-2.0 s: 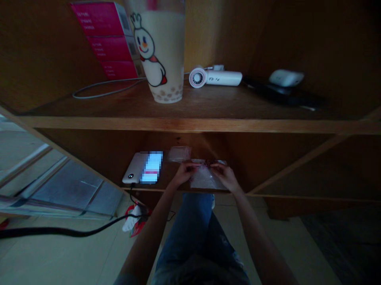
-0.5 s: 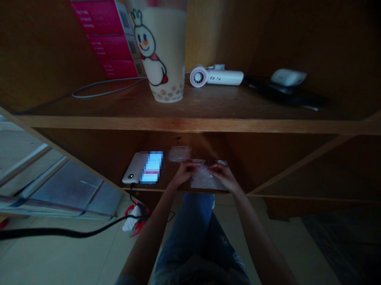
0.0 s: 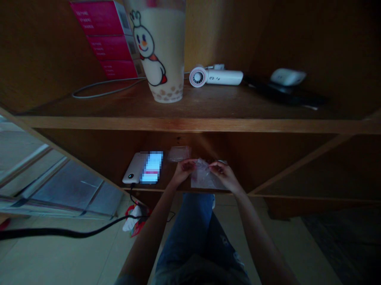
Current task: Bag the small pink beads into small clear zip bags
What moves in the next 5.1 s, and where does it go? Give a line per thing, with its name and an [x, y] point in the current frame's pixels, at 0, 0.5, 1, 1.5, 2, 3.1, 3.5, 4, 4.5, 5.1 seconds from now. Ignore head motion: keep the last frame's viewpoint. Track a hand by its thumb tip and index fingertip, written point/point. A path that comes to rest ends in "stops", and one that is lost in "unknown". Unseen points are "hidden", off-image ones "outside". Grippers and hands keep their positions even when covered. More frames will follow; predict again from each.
small clear zip bag: [202, 169] [199, 173] stops
left hand: [197, 168]/[197, 162] [196, 164]/[195, 166] [196, 164]/[193, 166] [196, 166]/[195, 169] [198, 167]/[197, 169] [201, 170]/[201, 171] [200, 171]/[200, 172] [202, 172]/[202, 172] [199, 169]/[198, 170] [199, 168]/[198, 170]
right hand: [211, 169]/[208, 169] [206, 166]/[205, 161] [207, 167]/[207, 162] [209, 167]/[207, 163] stops

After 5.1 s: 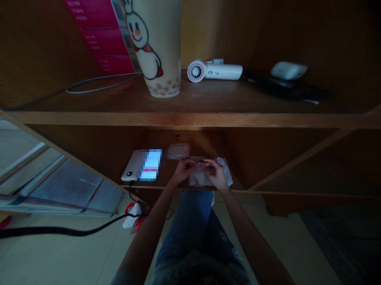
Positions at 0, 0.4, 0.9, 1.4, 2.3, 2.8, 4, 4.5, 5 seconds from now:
small clear zip bag: [199, 172] [198, 168] [196, 163] [199, 145] stops
small clear zip bag: hidden hidden hidden hidden hidden hidden [198, 155] [204, 166] [204, 168]
left hand: [198, 165]/[197, 167] [194, 161]/[193, 162] [191, 159]/[190, 160] [187, 156]/[188, 162] [188, 157]/[189, 162] [188, 158]/[187, 159] [201, 165]/[206, 147] [210, 177]/[204, 166] [208, 175]/[209, 165]
right hand: [205, 166]/[203, 161] [205, 165]/[206, 157] [201, 168]/[203, 156] [205, 148]/[207, 140] [205, 147]/[210, 141] [226, 153]/[224, 154] [224, 154]/[223, 153] [220, 159]/[218, 154] [219, 159]/[218, 154]

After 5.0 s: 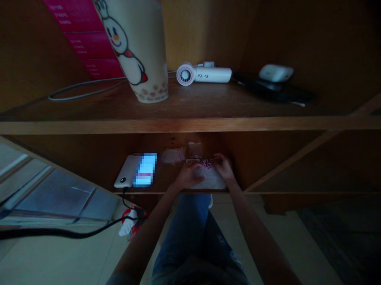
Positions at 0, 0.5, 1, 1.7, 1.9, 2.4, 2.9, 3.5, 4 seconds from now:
right hand: [214, 161]/[213, 156] [217, 158]/[217, 154] [210, 167]/[209, 164] [213, 166]/[212, 158] [212, 168]/[211, 160] [212, 168]/[210, 160] [209, 170]/[208, 164] stops

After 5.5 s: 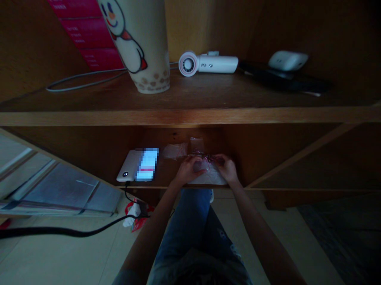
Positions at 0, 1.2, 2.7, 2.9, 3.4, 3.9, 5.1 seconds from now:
right hand: [215, 160]/[213, 158] [214, 160]/[212, 160] [216, 160]/[212, 158] [216, 159]/[214, 159] [216, 160]/[215, 160] [216, 160]/[213, 160] [208, 162]/[206, 154]

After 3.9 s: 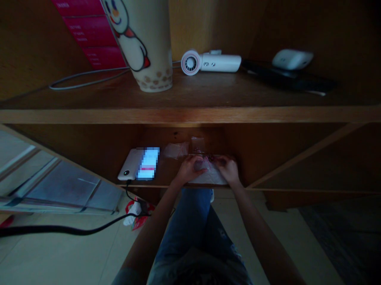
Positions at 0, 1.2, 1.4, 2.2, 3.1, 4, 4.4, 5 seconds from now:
right hand: [217, 160]/[215, 160] [209, 162]/[207, 154] [209, 162]/[206, 155] [208, 163]/[205, 158] [208, 163]/[206, 156] [209, 164]/[206, 155] [214, 159]/[210, 155] [221, 159]/[219, 153]

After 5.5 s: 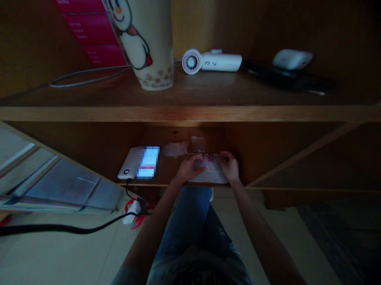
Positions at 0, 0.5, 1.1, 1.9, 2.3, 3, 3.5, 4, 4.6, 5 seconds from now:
small clear zip bag: [200, 163] [201, 163] [201, 162] [203, 165] [203, 168] [204, 169] [204, 171] [204, 173] stops
left hand: [205, 168]/[203, 159] [205, 168]/[203, 159] [204, 167]/[202, 159] [200, 161]/[198, 154] [199, 159]/[199, 160] [201, 163]/[202, 163] [201, 164]/[202, 165] [202, 166]/[204, 166] stops
right hand: [220, 157]/[219, 153] [212, 163]/[212, 157] [211, 165]/[210, 161] [212, 161]/[211, 159] [212, 163]/[210, 160] [211, 164]/[208, 160] [211, 164]/[208, 164] [207, 167]/[204, 164] [207, 167]/[205, 168] [208, 167]/[205, 168]

